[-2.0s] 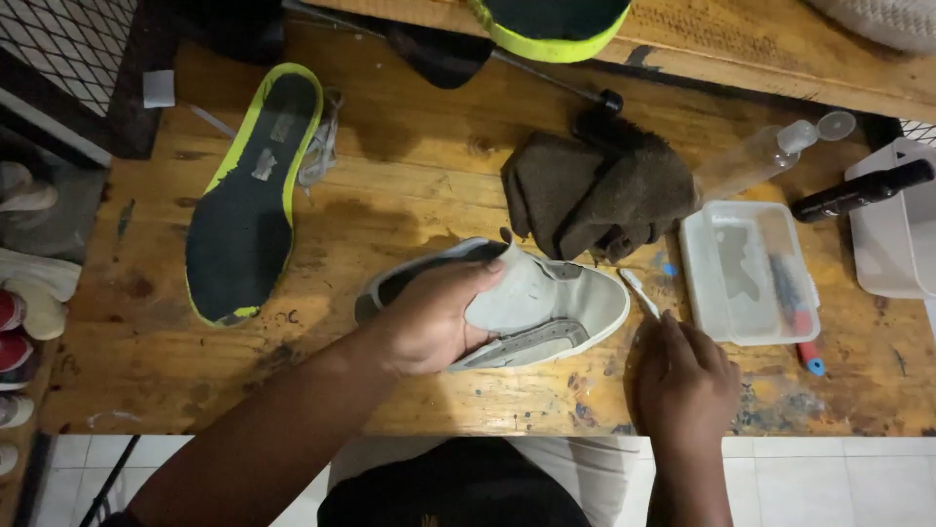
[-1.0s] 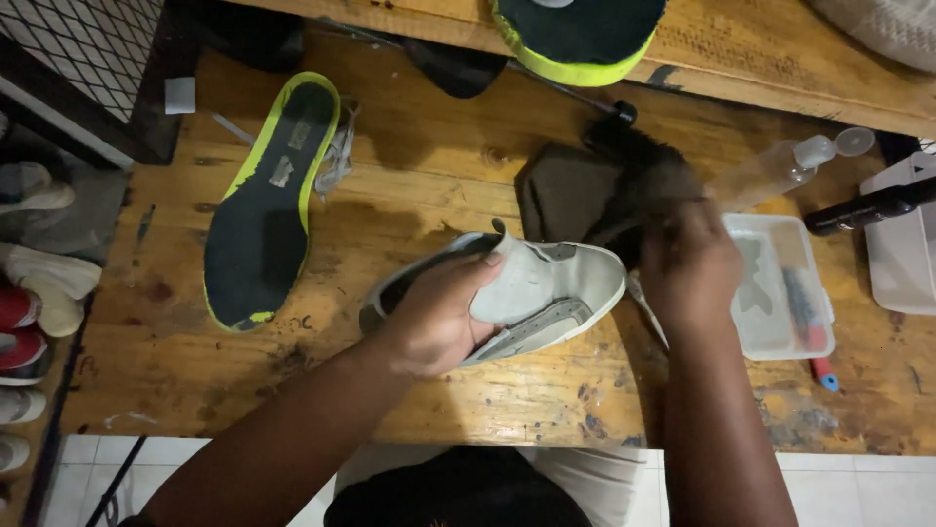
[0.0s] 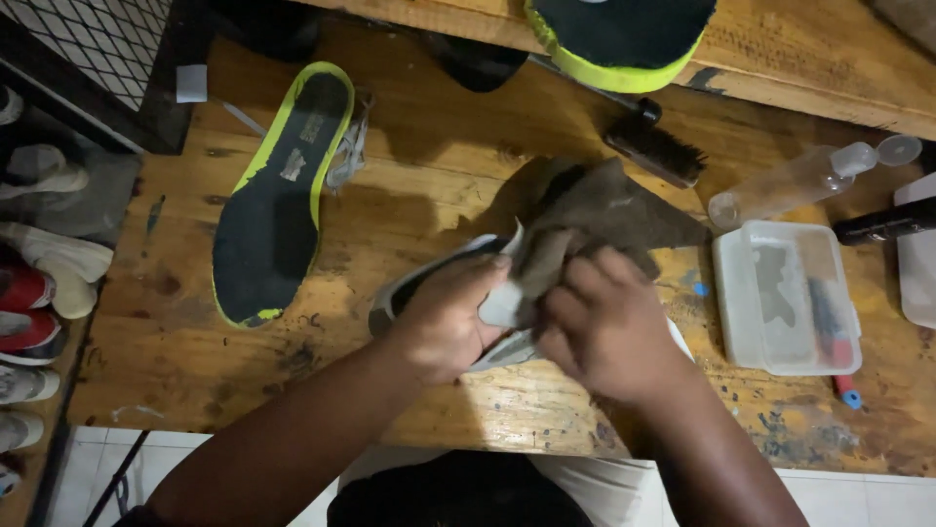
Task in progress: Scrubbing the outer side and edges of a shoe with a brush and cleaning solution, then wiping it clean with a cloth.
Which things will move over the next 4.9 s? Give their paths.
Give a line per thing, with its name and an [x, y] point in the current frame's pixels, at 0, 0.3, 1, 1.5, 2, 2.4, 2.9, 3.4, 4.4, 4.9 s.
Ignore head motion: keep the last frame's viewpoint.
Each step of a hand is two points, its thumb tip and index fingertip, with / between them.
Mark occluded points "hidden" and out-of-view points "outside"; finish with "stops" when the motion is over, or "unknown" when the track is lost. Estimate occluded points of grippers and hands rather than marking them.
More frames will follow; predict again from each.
grey sneaker: [502, 306] [512, 303] [510, 303] [516, 301] [536, 303] [534, 306] [546, 325] [510, 400] [518, 397] [526, 394]
brown cloth: [592, 227] [602, 230] [602, 226] [619, 203] stops
white toothbrush: [677, 337] [677, 337] [677, 337] [677, 337] [751, 339] [729, 335] [726, 344] [707, 359] [705, 351] [712, 351]
left hand: [506, 265]/[523, 278] [510, 266]/[524, 279] [511, 270]/[519, 286] [506, 267]/[533, 264] [534, 273]/[546, 265] [527, 266]/[525, 279] [537, 298]/[545, 305] [530, 348]/[522, 364] [533, 321]/[536, 346] [536, 314]/[540, 340]
right hand: [541, 316]/[560, 319] [620, 295]/[615, 288] [603, 299]/[601, 297] [686, 258]/[689, 244] [681, 329]/[693, 326] [671, 335]/[670, 326] [662, 332]/[671, 329] [665, 325]/[673, 326] [655, 327]/[657, 327] [651, 335]/[655, 332]

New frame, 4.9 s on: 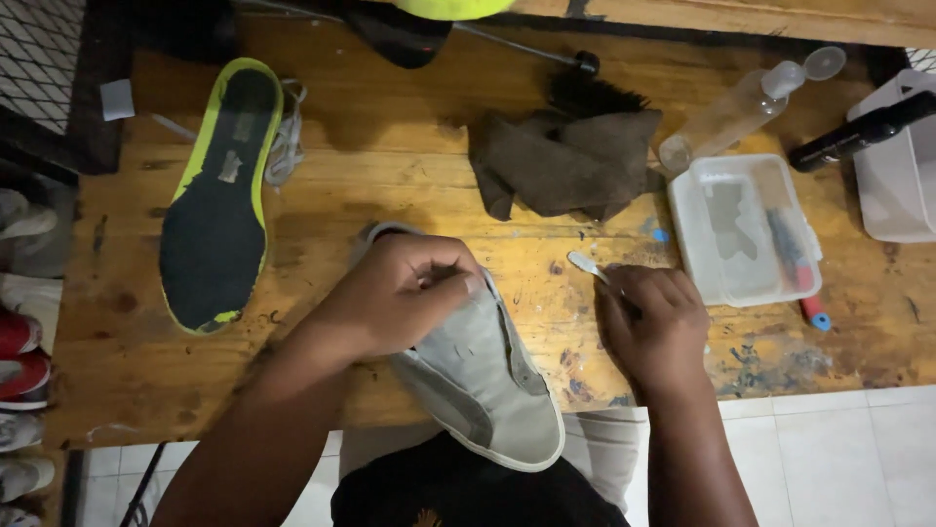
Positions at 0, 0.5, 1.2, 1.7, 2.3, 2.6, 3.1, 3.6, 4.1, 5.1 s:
white toothbrush: [607, 280] [607, 280] [728, 280] [781, 225] [749, 213] [743, 213] [741, 215] [751, 209] [832, 217] [537, 276]
left hand: [469, 278]/[476, 302] [467, 275]/[475, 305] [474, 286]/[482, 295] [469, 286]/[459, 309] [470, 282]/[463, 316] [469, 283]/[474, 310] [472, 283]/[460, 318] [468, 282]/[467, 311] [471, 283]/[439, 310] [489, 288]/[442, 310]
right hand: [605, 287]/[607, 283] [612, 286]/[608, 279] [738, 291]/[739, 281] [794, 242]/[785, 234] [768, 224]/[752, 224] [762, 227]/[747, 220] [758, 226]/[744, 222] [770, 229]/[755, 214] [835, 236]/[826, 223] [524, 259]/[559, 267]

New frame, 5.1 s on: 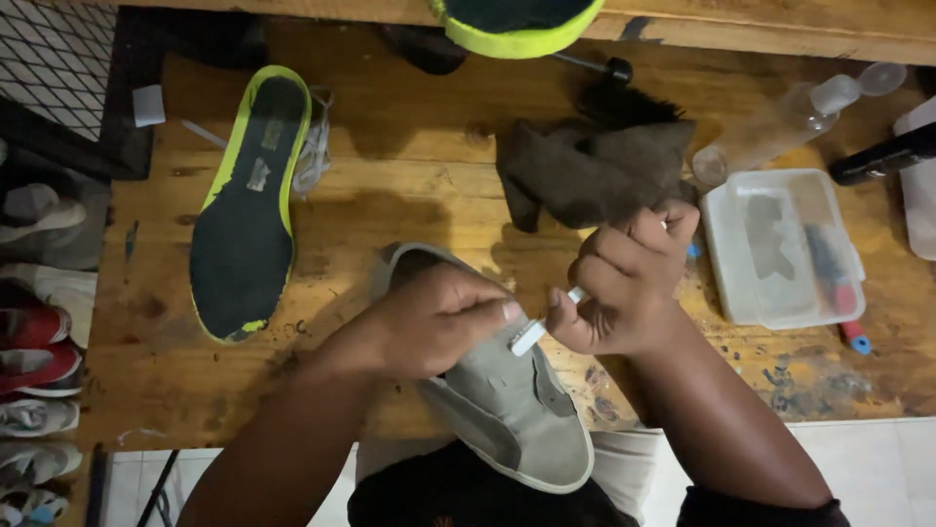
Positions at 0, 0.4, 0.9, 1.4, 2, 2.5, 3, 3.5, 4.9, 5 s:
white toothbrush: [570, 300] [554, 314] [559, 308] [558, 314] [563, 302] [566, 314] [559, 322] [548, 332] [566, 306] [537, 332]
right hand: [558, 283]/[594, 291] [582, 261]/[604, 283] [590, 255]/[609, 281] [594, 269]/[607, 293] [594, 251]/[617, 284] [590, 263]/[613, 292] [586, 284]/[605, 295] [575, 293]/[593, 308] [595, 262]/[619, 289] [570, 291]/[588, 318]

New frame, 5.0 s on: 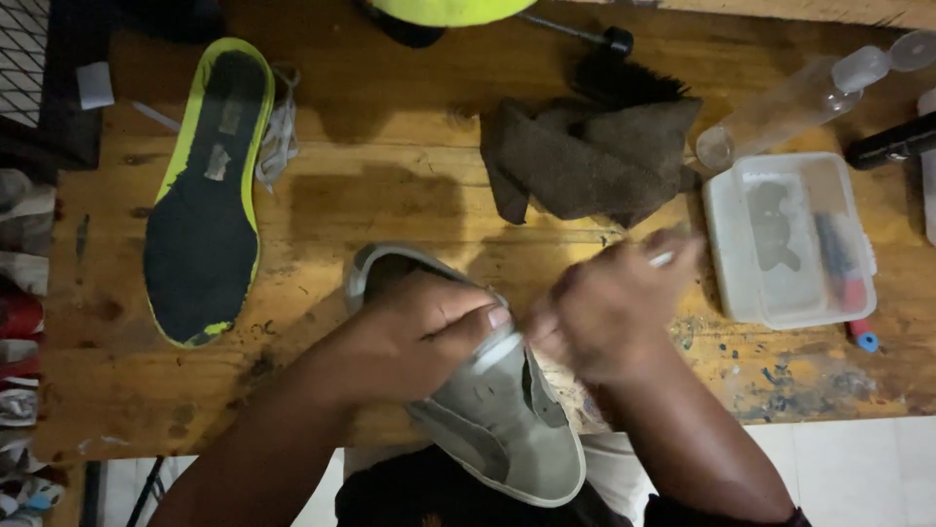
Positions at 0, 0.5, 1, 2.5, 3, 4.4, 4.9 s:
white toothbrush: [518, 340] [533, 324] [547, 322] [523, 343] [517, 344] [549, 306] [532, 327]
left hand: [493, 302]/[454, 352] [498, 301]/[450, 349] [497, 298]/[450, 349] [502, 302]/[456, 349] [503, 304]/[458, 354] [505, 302]/[470, 354] [503, 307]/[472, 359]
right hand: [554, 294]/[573, 323] [567, 289]/[593, 303] [583, 279]/[606, 297] [542, 298]/[567, 317] [539, 308]/[562, 322] [578, 271]/[603, 292] [558, 277]/[579, 304]

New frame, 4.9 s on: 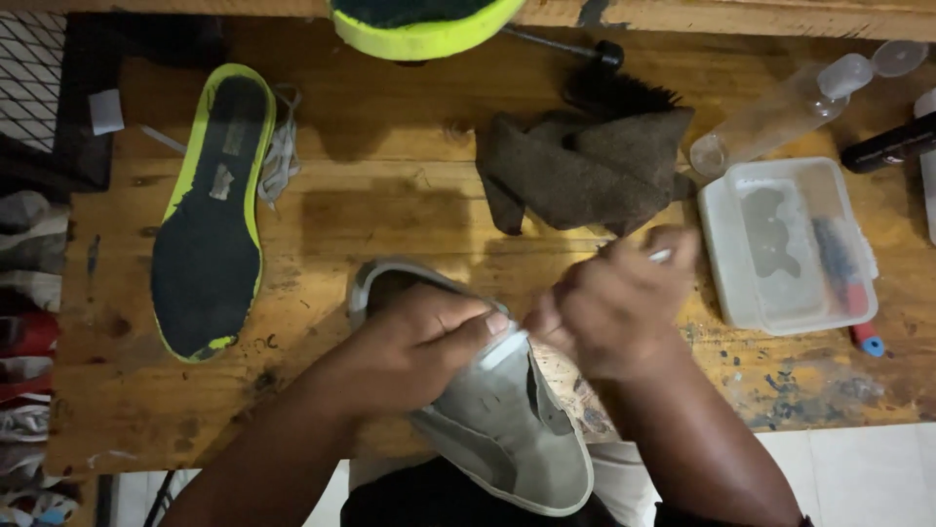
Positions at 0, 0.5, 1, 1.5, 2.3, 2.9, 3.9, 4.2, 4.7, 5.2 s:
white toothbrush: [522, 337] [511, 357] [496, 367] [501, 375] [502, 370] [516, 348] [488, 364] [498, 363] [494, 368] [493, 373]
left hand: [493, 317]/[463, 369] [495, 312]/[461, 369] [492, 309]/[442, 355] [492, 302]/[449, 360] [488, 310]/[447, 364] [493, 311]/[459, 364] [494, 324]/[458, 357] [499, 326]/[450, 352] [495, 310]/[441, 356] [496, 323]/[451, 354]
right hand: [546, 286]/[569, 313] [531, 314]/[558, 330] [519, 317]/[539, 342] [517, 333]/[542, 345] [519, 325]/[543, 339] [546, 299]/[567, 324] [503, 320]/[540, 347] [538, 322]/[558, 352] [520, 321]/[539, 349] [506, 325]/[541, 348]

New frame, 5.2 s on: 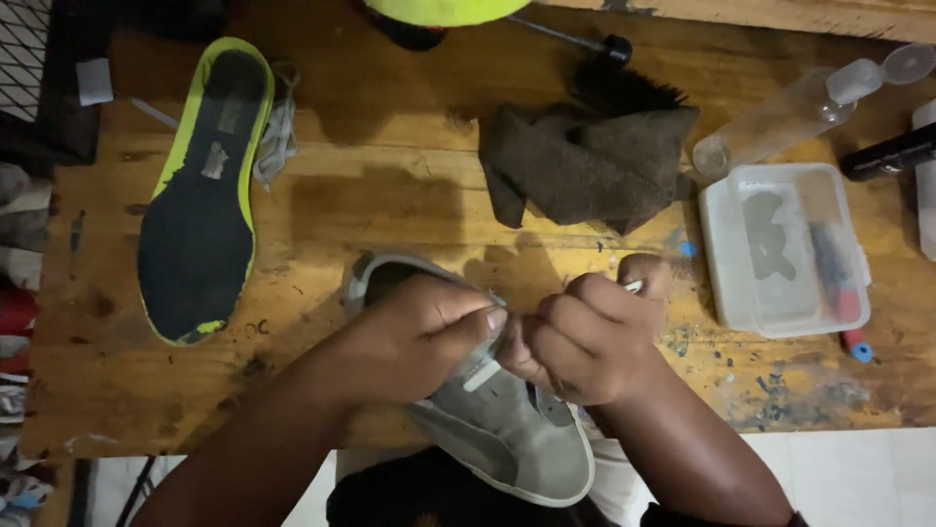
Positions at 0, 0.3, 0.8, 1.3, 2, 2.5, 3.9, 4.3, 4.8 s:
grey sneaker: [472, 386] [474, 385] [474, 380] [478, 382] [477, 363] stops
brown cloth: [585, 167] [585, 167] [585, 167] [585, 167] [585, 167] [581, 164] [514, 243] [533, 241] [544, 167]
white toothbrush: [496, 366] [514, 355] [512, 357] [635, 289] [596, 281] [632, 249] stops
left hand: [499, 316]/[453, 346] [499, 312]/[451, 342] [500, 310]/[456, 342] [493, 300]/[457, 353] [460, 278]/[454, 331] [468, 281]/[461, 327] [461, 273]/[472, 319] [468, 271]/[472, 313] [469, 272]/[472, 312]
right hand: [512, 318]/[545, 342] [547, 312]/[569, 339] [531, 310]/[554, 335] [665, 235]/[644, 275] [599, 228]/[629, 238] [570, 232]/[576, 186] [524, 318]/[486, 311] [606, 295]/[568, 271] [613, 221]/[618, 177]

